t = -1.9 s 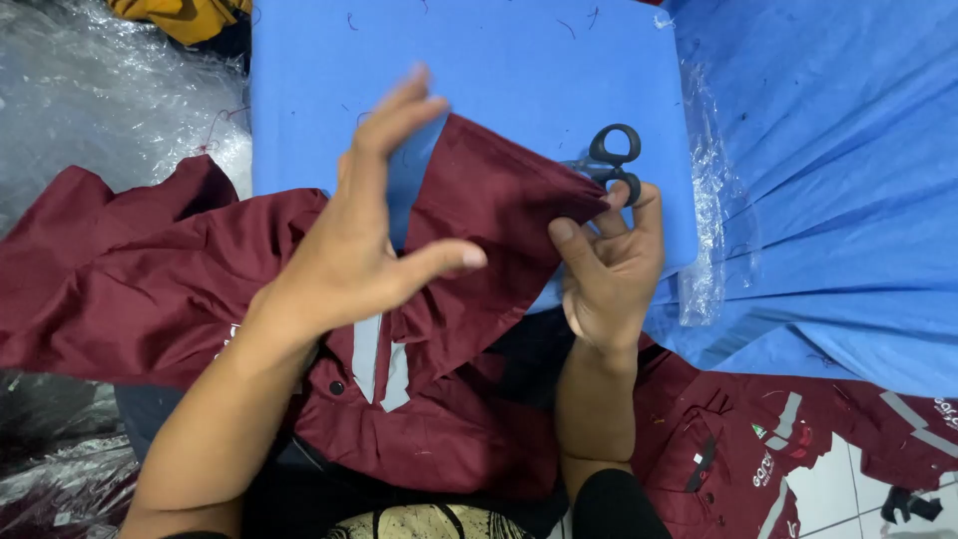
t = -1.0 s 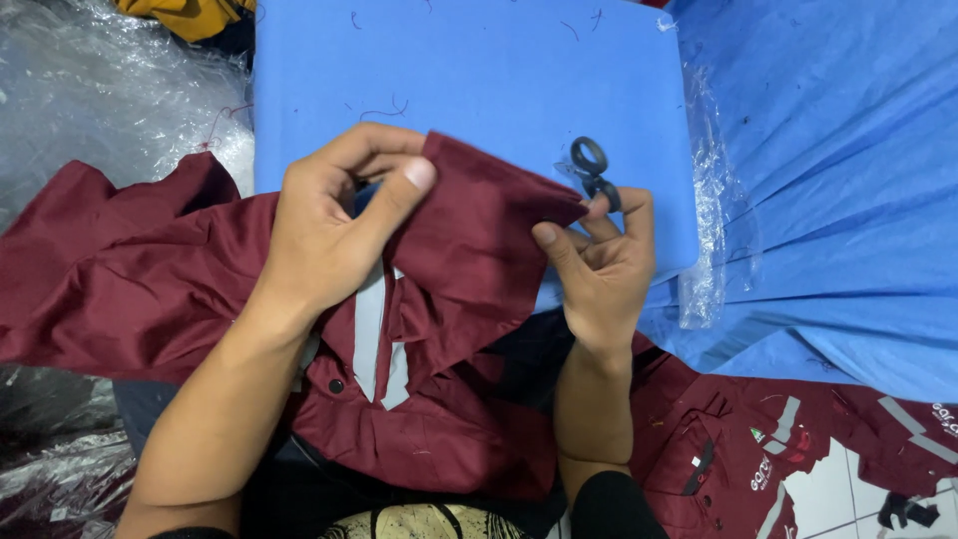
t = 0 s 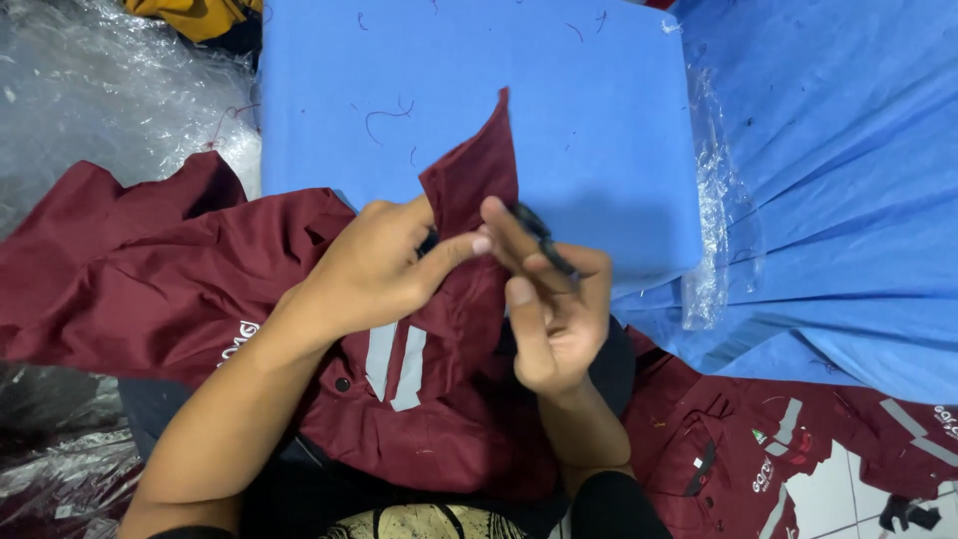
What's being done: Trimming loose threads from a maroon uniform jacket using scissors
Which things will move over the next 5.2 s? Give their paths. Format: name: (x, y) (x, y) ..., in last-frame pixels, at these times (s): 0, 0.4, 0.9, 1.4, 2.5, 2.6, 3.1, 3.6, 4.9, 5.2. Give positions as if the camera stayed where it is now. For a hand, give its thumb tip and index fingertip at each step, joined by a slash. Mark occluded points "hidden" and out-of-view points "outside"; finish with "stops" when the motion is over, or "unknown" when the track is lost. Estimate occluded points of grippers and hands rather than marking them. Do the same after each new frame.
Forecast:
black-handled scissors: (540, 240) (589, 191) (667, 204) (610, 196) (584, 174) (580, 181) (570, 194) (594, 186) (561, 202) (532, 204)
left hand: (484, 245)/(459, 236) (465, 270)/(469, 267) (483, 255)/(479, 171) (473, 257)/(500, 183) (460, 216)/(453, 116) (446, 226)/(463, 126) (445, 247)/(482, 181) (461, 238)/(473, 216) (464, 218)/(463, 179) (493, 242)/(451, 185)
right hand: (521, 282)/(534, 263) (524, 253)/(572, 214) (560, 225)/(644, 231) (535, 212)/(582, 217) (507, 232)/(566, 200) (515, 227)/(570, 212) (563, 208)/(574, 218) (549, 231)/(594, 229) (477, 274)/(540, 223) (496, 246)/(525, 244)

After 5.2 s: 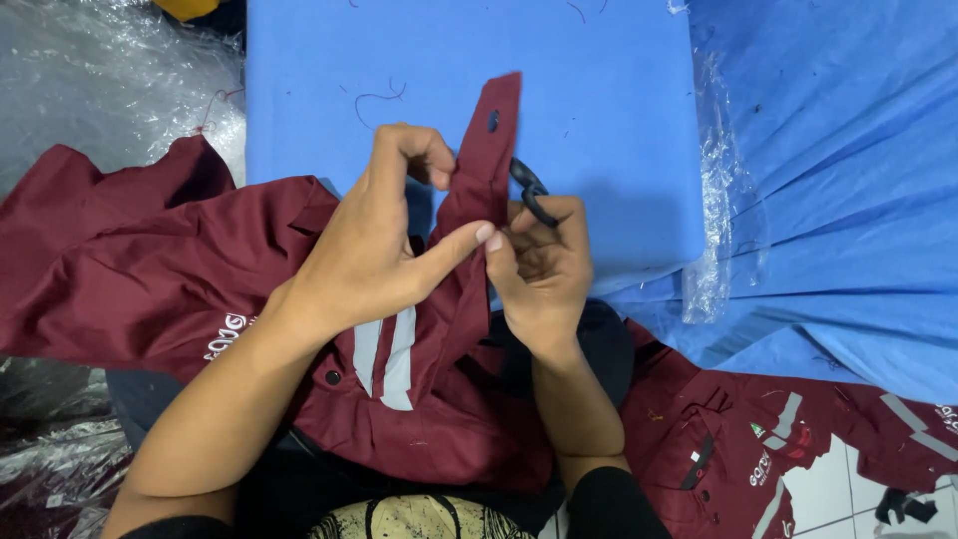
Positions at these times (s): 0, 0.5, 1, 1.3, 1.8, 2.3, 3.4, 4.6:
black-handled scissors: (530, 189) (553, 176) (598, 170) (603, 163) (587, 156) (566, 156) (601, 166) (575, 171)
left hand: (489, 228)/(444, 168) (462, 193)/(443, 184) (436, 162)/(392, 159) (442, 177)/(466, 166) (435, 172)/(456, 129) (436, 177)/(463, 138) (424, 237)/(460, 229) (408, 202)/(456, 239)
right hand: (492, 233)/(522, 231) (497, 221)/(542, 217) (529, 212)/(595, 203) (538, 202)/(586, 210) (507, 218)/(556, 197) (491, 227)/(547, 192) (553, 186)/(570, 225) (530, 226)/(532, 199)

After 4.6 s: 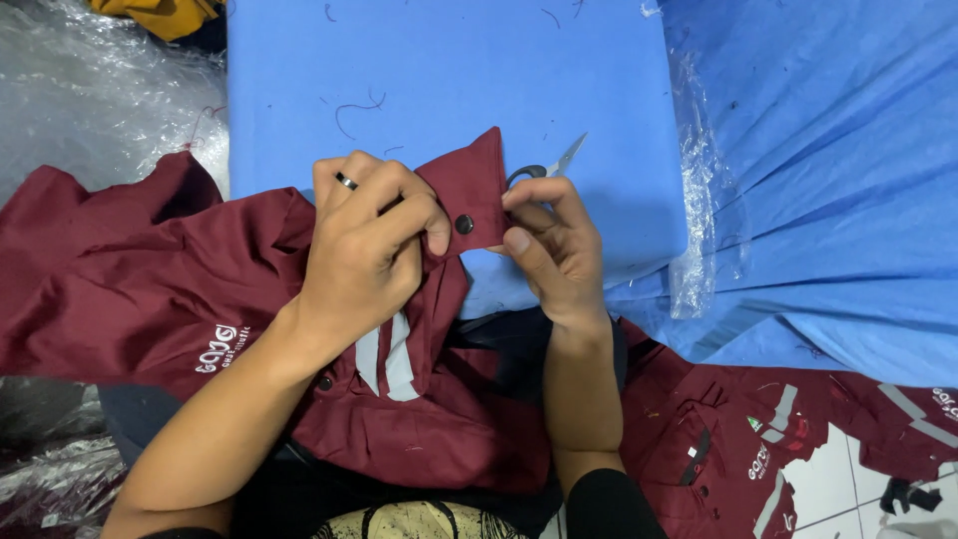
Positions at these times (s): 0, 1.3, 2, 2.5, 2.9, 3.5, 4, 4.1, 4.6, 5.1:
black-handled scissors: (551, 172) (551, 172) (551, 172) (558, 157) (549, 164) (544, 230) (512, 252) stops
left hand: (388, 211)/(436, 246) (468, 247)/(471, 208) (465, 264)/(435, 248) (438, 222)/(438, 213) (434, 231)/(453, 185) (441, 228)/(454, 219) (449, 236)/(461, 231) stops
right hand: (508, 231)/(511, 205) (494, 230)/(486, 212) (477, 227)/(515, 244) (532, 193)/(553, 165) (557, 194)/(575, 178) (545, 241)/(568, 230) (519, 277)/(543, 252) stops

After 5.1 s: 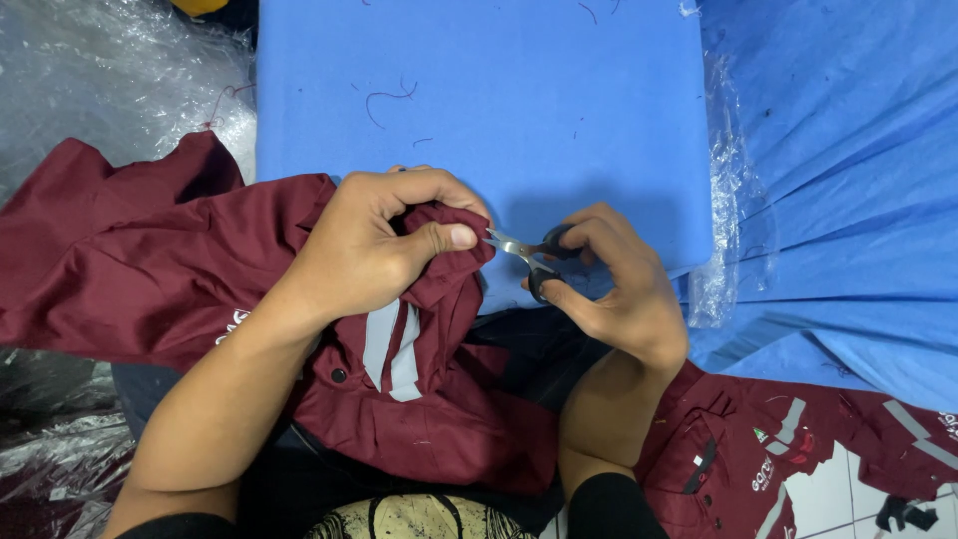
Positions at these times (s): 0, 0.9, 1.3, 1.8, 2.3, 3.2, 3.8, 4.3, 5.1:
maroon uniform jacket: (395, 329) (394, 334) (390, 334) (391, 336) (390, 348) (395, 339) (390, 343) stops
black-handled scissors: (531, 253) (600, 166) (584, 131) stops
left hand: (478, 234)/(490, 226) (479, 214)/(494, 205) (483, 210)/(488, 201) (428, 151)/(434, 81) (493, 265)/(484, 228) (479, 219)/(474, 218) (479, 220)/(461, 248) (515, 256)/(460, 251) (496, 241)/(448, 251)
right hand: (539, 279)/(563, 258) (593, 187)/(606, 170) (605, 185)/(595, 169) (520, 231)/(537, 225) (509, 247)/(563, 221) (498, 240)/(536, 233) (502, 252)/(509, 254) (508, 254)/(509, 262) (494, 257)/(499, 301)

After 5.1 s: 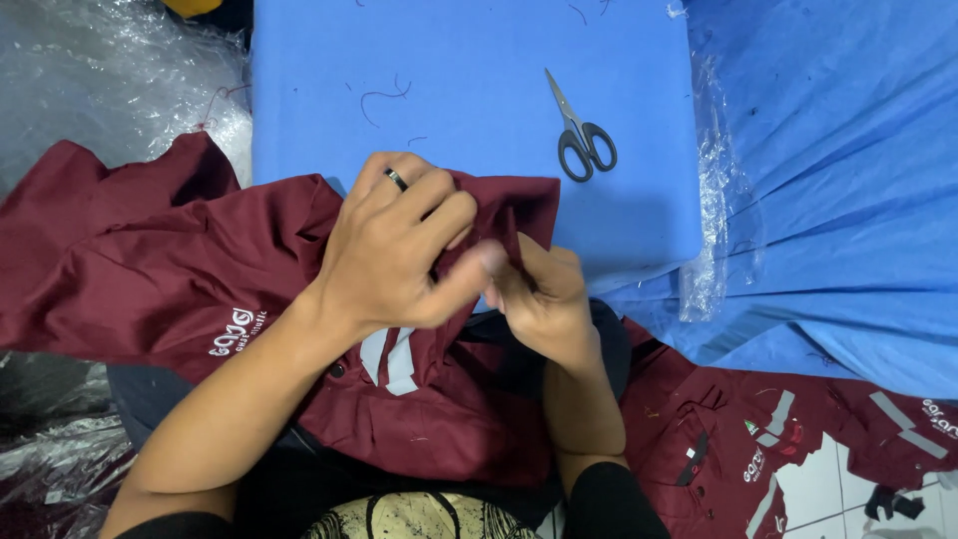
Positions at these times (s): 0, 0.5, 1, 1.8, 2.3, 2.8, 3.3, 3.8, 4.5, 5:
left hand: (491, 237)/(445, 247) (400, 185)/(419, 248) (472, 229)/(434, 235) (485, 236)/(480, 240) (488, 255)/(449, 258) (484, 252)/(445, 257) (484, 262)/(450, 260) (480, 267)/(451, 263) (491, 234)/(500, 215) (485, 241)/(495, 240)
right hand: (489, 253)/(495, 296) (474, 259)/(460, 266) (491, 239)/(489, 259) (511, 242)/(526, 224) (508, 231)/(520, 235) (573, 224)/(578, 226) (504, 232)/(517, 238) (643, 195)/(646, 205) (557, 223)/(559, 219) (505, 248)/(524, 245)

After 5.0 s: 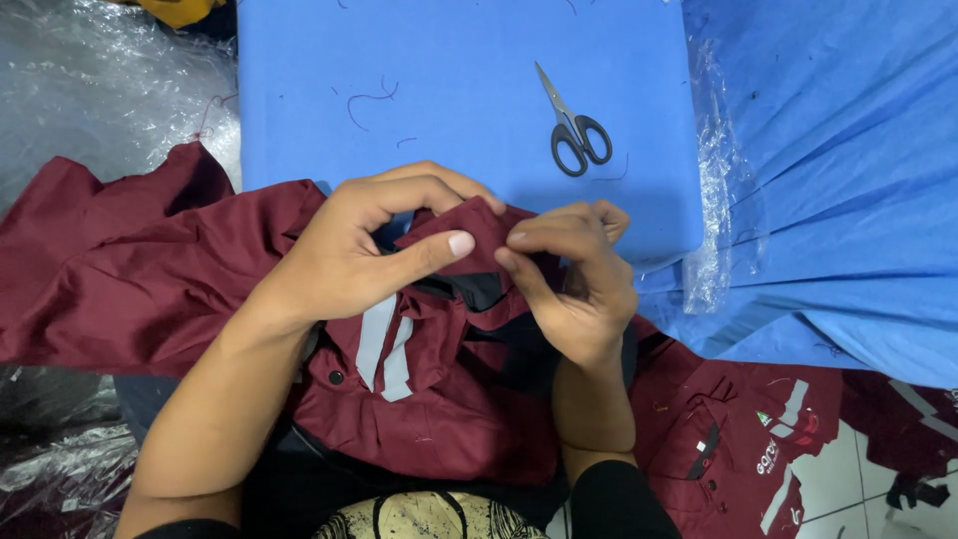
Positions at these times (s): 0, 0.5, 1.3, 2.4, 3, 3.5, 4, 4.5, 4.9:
black-handled scissors: (570, 123) (570, 123) (559, 126) (560, 230) (532, 242) (533, 248) (571, 191) (547, 154) (546, 156)
left hand: (472, 241)/(483, 240) (462, 246)/(447, 250) (464, 232)/(466, 228) (457, 221)/(461, 233) (466, 236)/(471, 245) (469, 240)/(474, 249) (471, 240)/(478, 243) (476, 241)/(479, 241) (478, 247)/(485, 242)
right hand: (496, 247)/(515, 243) (484, 244)/(493, 241) (557, 176)/(582, 162) (565, 241)/(586, 220) (550, 255)/(566, 232) (549, 262)/(563, 241) (571, 213)/(593, 203) (598, 186)/(594, 157) (483, 257)/(490, 238)

